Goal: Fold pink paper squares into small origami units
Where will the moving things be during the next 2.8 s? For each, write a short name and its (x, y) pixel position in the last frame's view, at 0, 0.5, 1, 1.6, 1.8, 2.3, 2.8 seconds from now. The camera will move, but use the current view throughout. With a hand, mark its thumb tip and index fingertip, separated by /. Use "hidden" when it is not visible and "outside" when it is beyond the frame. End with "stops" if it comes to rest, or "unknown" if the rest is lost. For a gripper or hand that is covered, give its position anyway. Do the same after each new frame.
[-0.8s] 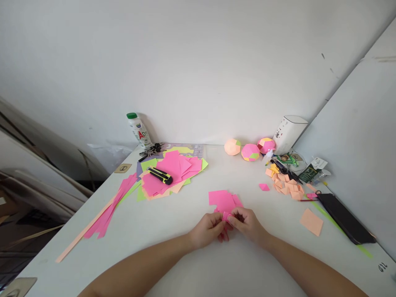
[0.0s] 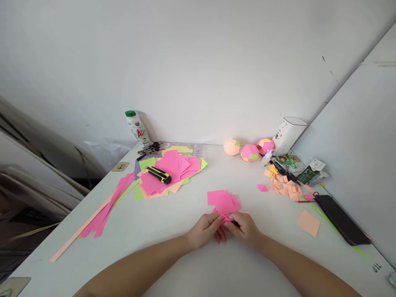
left hand: (224, 215)/(226, 229) (225, 216)/(226, 230) (226, 220)/(228, 231) (224, 225)/(230, 231) (224, 225)/(228, 232) (227, 223)/(230, 233) (225, 217)/(225, 227)

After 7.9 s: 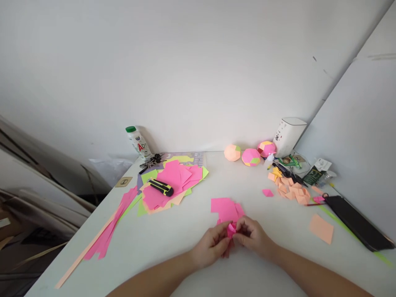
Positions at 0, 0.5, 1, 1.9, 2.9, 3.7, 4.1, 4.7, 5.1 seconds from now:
small folded pink paper unit: (231, 229) (230, 228) (231, 230) (235, 237) (233, 237) (231, 229) stops
left hand: (232, 239)/(237, 225) (230, 232)/(232, 222) (234, 233)/(230, 239) (236, 244)/(227, 248) (228, 227)/(229, 233) (229, 230)/(231, 225) (230, 232)/(231, 225) (231, 236)/(235, 227) (231, 237)/(235, 226)
right hand: (233, 234)/(239, 233) (232, 232)/(234, 236) (234, 236)/(238, 240) (240, 245)/(242, 246) (238, 242)/(227, 238) (237, 237)/(226, 229) (234, 238)/(228, 238) (235, 236)/(232, 241) (233, 234)/(238, 231)

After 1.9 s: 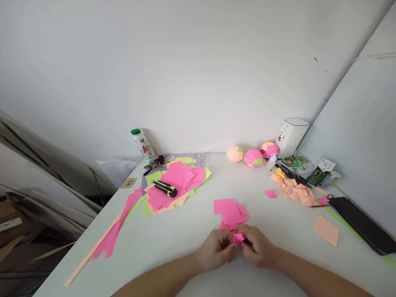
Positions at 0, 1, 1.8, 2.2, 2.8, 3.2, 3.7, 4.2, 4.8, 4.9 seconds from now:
small folded pink paper unit: (238, 238) (236, 237) (234, 230) stops
left hand: (239, 244)/(230, 249) (231, 227)/(232, 234) (232, 230)/(234, 225) (233, 233)/(234, 226) (234, 236)/(238, 228) (234, 238)/(238, 227) (234, 237)/(235, 227) (236, 240)/(239, 232) (232, 232)/(235, 229) (232, 232)/(236, 229)
right hand: (243, 246)/(245, 246) (241, 243)/(230, 238) (240, 238)/(228, 229) (238, 238)/(231, 238) (238, 237)/(235, 241) (236, 234)/(241, 232) (237, 235)/(241, 240) (239, 236)/(243, 244) stops

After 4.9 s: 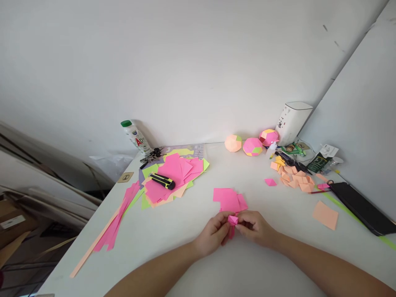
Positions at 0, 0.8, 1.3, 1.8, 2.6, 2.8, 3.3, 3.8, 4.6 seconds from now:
left hand: (232, 222)/(236, 218) (232, 222)/(236, 217) (233, 230)/(239, 220) (235, 231)/(239, 221) (233, 226)/(235, 216) (232, 222)/(234, 215) (228, 215)/(232, 217) (228, 213)/(229, 215) (226, 211)/(229, 211)
right hand: (239, 226)/(244, 232) (239, 227)/(242, 230) (242, 232)/(246, 231) (244, 231)/(248, 233) (241, 226)/(239, 223) (242, 226)/(232, 219) (238, 221)/(233, 220) (237, 221)/(235, 225) (238, 220)/(238, 226)

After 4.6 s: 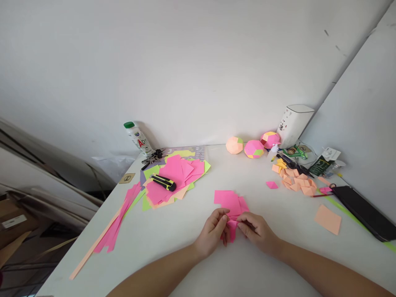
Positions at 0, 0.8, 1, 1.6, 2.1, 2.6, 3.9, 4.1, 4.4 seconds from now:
small folded pink paper unit: (232, 224) (271, 191) (270, 190) hidden hidden hidden hidden hidden hidden
left hand: (227, 214)/(230, 213) (236, 237)/(242, 241) stops
right hand: (239, 223)/(239, 230) (276, 193)/(272, 189) (274, 193)/(271, 187) (263, 194)/(258, 186) (261, 195)/(254, 191) stops

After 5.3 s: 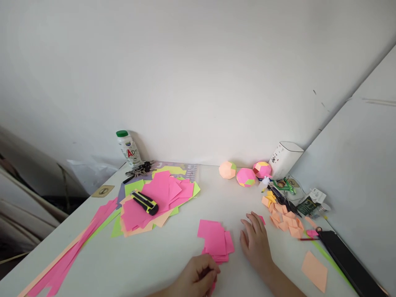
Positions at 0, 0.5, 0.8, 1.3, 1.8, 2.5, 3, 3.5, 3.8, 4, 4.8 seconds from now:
left hand: (221, 272)/(216, 276) (220, 281)/(216, 283) (221, 273)/(216, 277) (216, 279)/(217, 282) (216, 279)/(218, 280) (214, 281)/(218, 282) (216, 280)/(218, 281) (219, 280)/(219, 281) (220, 279)/(220, 281) (221, 279)/(219, 281) outside
right hand: (245, 229)/(241, 222) (245, 230)/(241, 222) (244, 227)/(240, 220) (244, 228)/(240, 220) (245, 227)/(240, 220) (243, 226)/(239, 220) (244, 227)/(240, 220) (245, 227)/(240, 220) (245, 227)/(241, 221) (245, 228)/(240, 221) (220, 254)/(215, 240)

